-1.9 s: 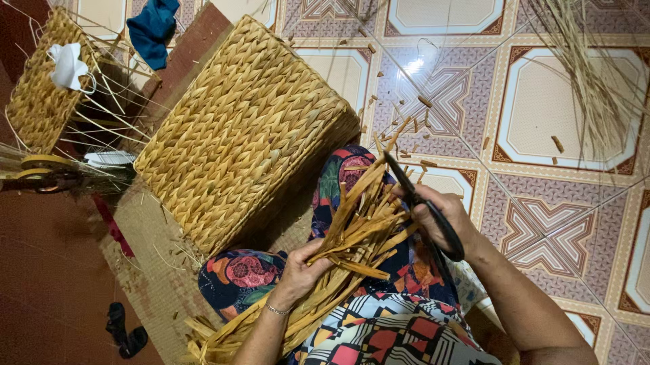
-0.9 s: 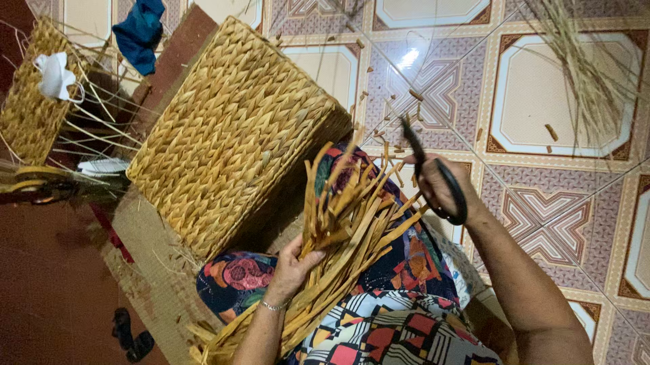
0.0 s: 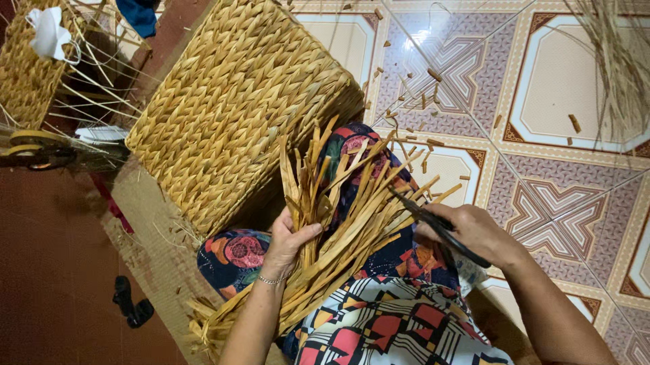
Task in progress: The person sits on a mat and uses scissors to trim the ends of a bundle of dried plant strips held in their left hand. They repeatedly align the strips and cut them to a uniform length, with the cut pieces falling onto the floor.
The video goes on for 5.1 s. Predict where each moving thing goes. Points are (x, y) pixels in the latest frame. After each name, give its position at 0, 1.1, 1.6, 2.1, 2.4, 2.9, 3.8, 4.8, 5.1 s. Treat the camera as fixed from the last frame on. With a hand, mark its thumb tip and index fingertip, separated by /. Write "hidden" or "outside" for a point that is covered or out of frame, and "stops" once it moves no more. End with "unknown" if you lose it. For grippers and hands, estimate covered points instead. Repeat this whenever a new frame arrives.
black scissors: (439, 225) (433, 175) (457, 199) (447, 246) (451, 247) (437, 255) (437, 254) (415, 239) (417, 236)
left hand: (318, 226)/(314, 203) (316, 223)/(315, 204) (311, 217)/(309, 201) (307, 212)/(302, 194) (316, 213)/(309, 194) (353, 250)/(320, 187) (335, 236)/(334, 215) (337, 235)/(336, 211) (322, 221)/(333, 208)
right hand: (421, 230)/(425, 221) (422, 166)/(416, 181) (443, 194)/(429, 190) (428, 250)/(430, 241) (435, 253)/(433, 238) (420, 259)/(422, 244) (421, 264)/(420, 228) (403, 248)/(398, 217) (405, 245)/(398, 215)

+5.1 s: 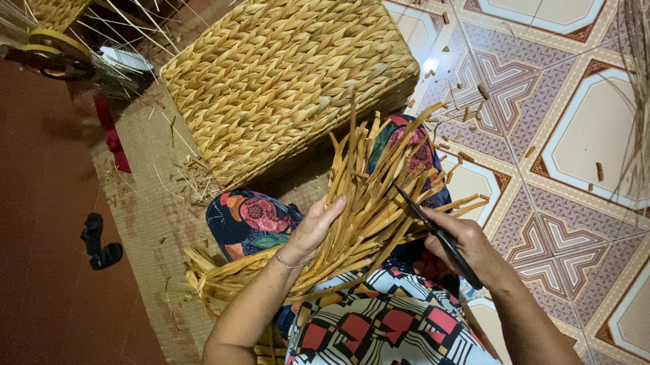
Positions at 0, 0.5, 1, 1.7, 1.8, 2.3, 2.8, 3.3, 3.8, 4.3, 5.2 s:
black scissors: (437, 235) (433, 236) (453, 240) (447, 215) (445, 217) (451, 223) (434, 224) (453, 222) (437, 217) (434, 224) (438, 215)
left hand: (342, 201)/(351, 191) (340, 198)/(352, 190) (338, 198)/(348, 185) (361, 233)/(358, 196) (361, 234)/(359, 197) (362, 232)/(359, 196) (365, 233)/(358, 192) (349, 208)/(358, 196) (358, 220)/(363, 206) (352, 209)/(358, 198) (356, 219)/(359, 204)
right hand: (424, 242)/(420, 212) (419, 244)/(419, 213) (440, 245)/(431, 215) (425, 230)/(441, 182) (422, 233)/(438, 185) (428, 229)/(430, 198) (414, 247)/(423, 192) (432, 230)/(441, 189) (415, 242)/(429, 183) (415, 236)/(419, 200) (419, 240)/(426, 177)

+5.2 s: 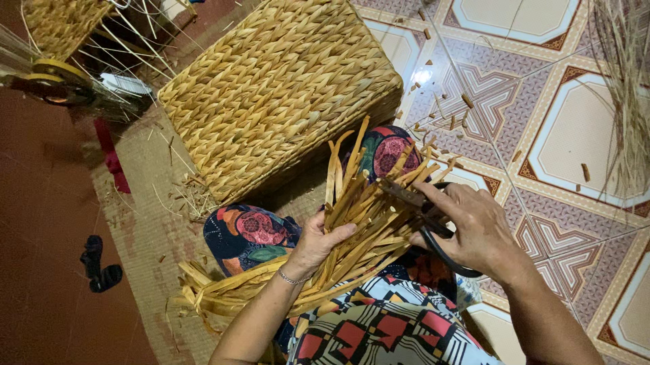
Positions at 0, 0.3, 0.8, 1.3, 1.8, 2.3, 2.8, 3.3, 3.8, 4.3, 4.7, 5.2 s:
black scissors: (431, 219) (424, 220) (474, 212) (463, 225) (465, 214) (463, 212) (501, 232) (493, 245) (499, 221) (496, 205) (455, 226) (338, 229)
bundle of dried plant strips: (335, 248) (334, 249) (335, 247) (333, 249) (333, 251) (334, 253) (332, 251) (337, 250) (356, 234) (328, 229) (273, 225) (266, 229)
left hand: (352, 228)/(354, 213) (353, 229)/(356, 216) (344, 224)/(346, 214) (332, 219)/(334, 208) (330, 223)/(331, 209) (330, 224)/(332, 210) (328, 221)/(329, 206) (337, 225)/(337, 209) (382, 276)/(359, 191) (354, 227)/(349, 182) (290, 226)/(281, 192) (280, 223)/(278, 197)
right hand: (413, 244)/(416, 183) (404, 242)/(410, 190) (463, 207)/(453, 190) (446, 224)/(442, 208) (457, 209)/(435, 194) (452, 206)/(436, 204) (515, 211)/(474, 208) (484, 236)/(469, 228) (504, 202)/(476, 204) (503, 199)/(473, 182) (454, 223)/(431, 205) (324, 244)/(316, 188)

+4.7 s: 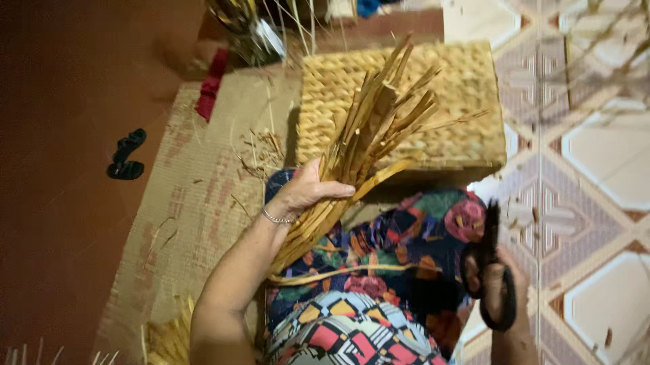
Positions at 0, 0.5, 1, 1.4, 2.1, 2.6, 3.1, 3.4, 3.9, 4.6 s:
black scissors: (491, 270) (419, 208) (407, 199) (419, 200) (431, 189) (438, 181) (452, 152) (463, 155) (445, 181) (445, 199)
bundle of dried plant strips: (333, 182) (330, 182) (327, 176) (324, 175) (322, 187) (323, 190) (329, 198) (328, 197) (321, 192) (323, 201)
left hand: (352, 191)/(354, 161) (353, 182)/(356, 161) (348, 174)/(352, 148) (341, 170)/(349, 159) (333, 186)/(342, 174) (335, 192)/(345, 178) (341, 202)/(351, 185) (341, 202)/(349, 183) (325, 200)/(337, 176) (336, 212)/(346, 184)
right hand: (499, 263)/(471, 244) (397, 215)/(420, 165) (385, 201)/(401, 159) (399, 198)/(404, 171) (414, 184)/(422, 150) (425, 176)/(429, 156) (436, 154)/(450, 114) (443, 148)/(448, 125) (431, 180)/(436, 146) (430, 203)/(437, 161)

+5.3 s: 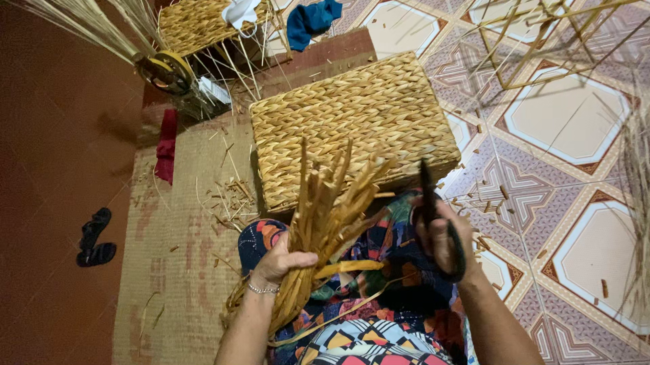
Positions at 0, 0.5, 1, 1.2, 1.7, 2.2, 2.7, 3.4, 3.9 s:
black scissors: (435, 225) (403, 241) (390, 231) (395, 226) (395, 219) (375, 236) (370, 245) (380, 237) (377, 226)
bundle of dried plant strips: (307, 249) (290, 238) (289, 240) (287, 242) (285, 243) (273, 242) (278, 244) (273, 250) (273, 251)
left hand: (313, 258)/(322, 226) (291, 245)/(302, 215) (289, 254)/(303, 225) (283, 258)/(305, 239) (277, 259)/(304, 247) (258, 259)/(292, 246) (263, 260)/(296, 250) (256, 269)/(291, 252) (261, 270)/(284, 229)
right hand: (438, 223)/(414, 200) (395, 240)/(377, 212) (378, 231)/(371, 211) (386, 226)/(377, 205) (379, 216)/(372, 197) (363, 236)/(354, 211) (353, 239)/(348, 220) (376, 228)/(358, 216) (365, 218)/(366, 200)

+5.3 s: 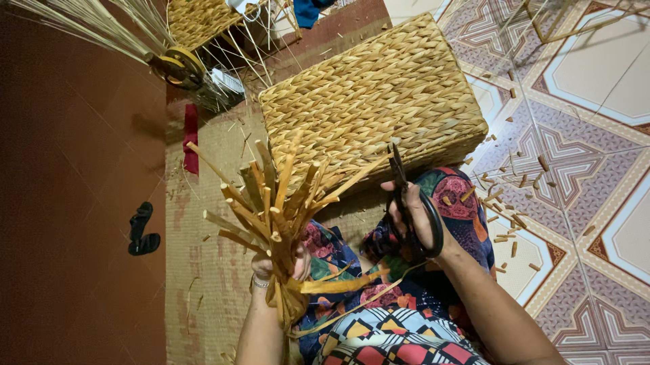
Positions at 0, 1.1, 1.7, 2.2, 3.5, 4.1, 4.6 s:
black scissors: (411, 206) (396, 258) (389, 251) (392, 242) (427, 231) (431, 238) (430, 224)
bundle of dried plant strips: (281, 248) (291, 227) (315, 235) (317, 246) (327, 245) stops
left hand: (254, 248)/(284, 226) (304, 212)/(305, 192) (343, 226)/(333, 200) (351, 232)/(337, 210) (350, 228)/(350, 210) (353, 233)/(352, 211) (353, 232)/(356, 215)
right hand: (413, 185)/(385, 187) (391, 257)/(371, 240) (376, 259)/(377, 219) (376, 256)/(384, 211) (411, 239)/(423, 198) (416, 241)/(417, 219) (412, 235)/(425, 187)

